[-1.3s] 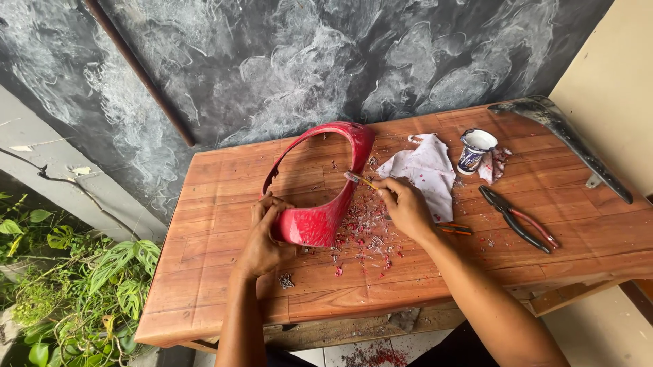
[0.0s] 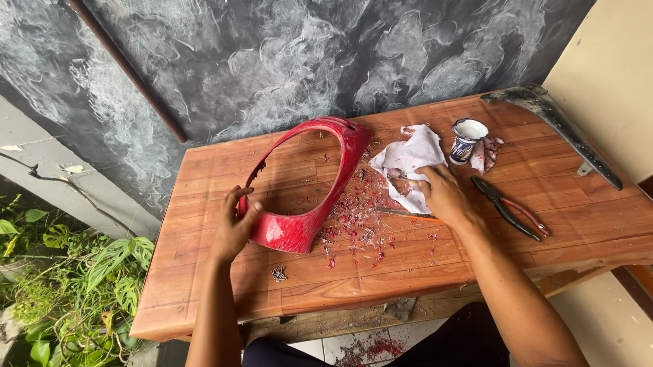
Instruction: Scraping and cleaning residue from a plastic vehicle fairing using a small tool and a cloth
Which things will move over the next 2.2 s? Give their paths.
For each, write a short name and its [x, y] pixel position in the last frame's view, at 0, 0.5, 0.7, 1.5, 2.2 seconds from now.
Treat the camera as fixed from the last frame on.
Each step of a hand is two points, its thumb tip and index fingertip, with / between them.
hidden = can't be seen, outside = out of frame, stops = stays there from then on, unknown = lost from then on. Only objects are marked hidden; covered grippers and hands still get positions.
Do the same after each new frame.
red plastic fairing: [318, 212] [323, 211] [326, 207] [330, 214] [335, 204]
white cloth: [408, 163] [408, 163] [408, 163] [419, 178] [415, 178]
orange-handled scraper knife: [416, 215] [400, 216] hidden hidden hidden
left hand: [262, 203]/[252, 189] [250, 200]/[249, 181] [248, 196]/[247, 171] [261, 183]/[257, 172] [271, 179]/[257, 170]
right hand: [421, 183]/[416, 173] [413, 219]/[407, 210] [416, 218]/[404, 204] [385, 211]/[367, 200] [391, 196]/[369, 184]

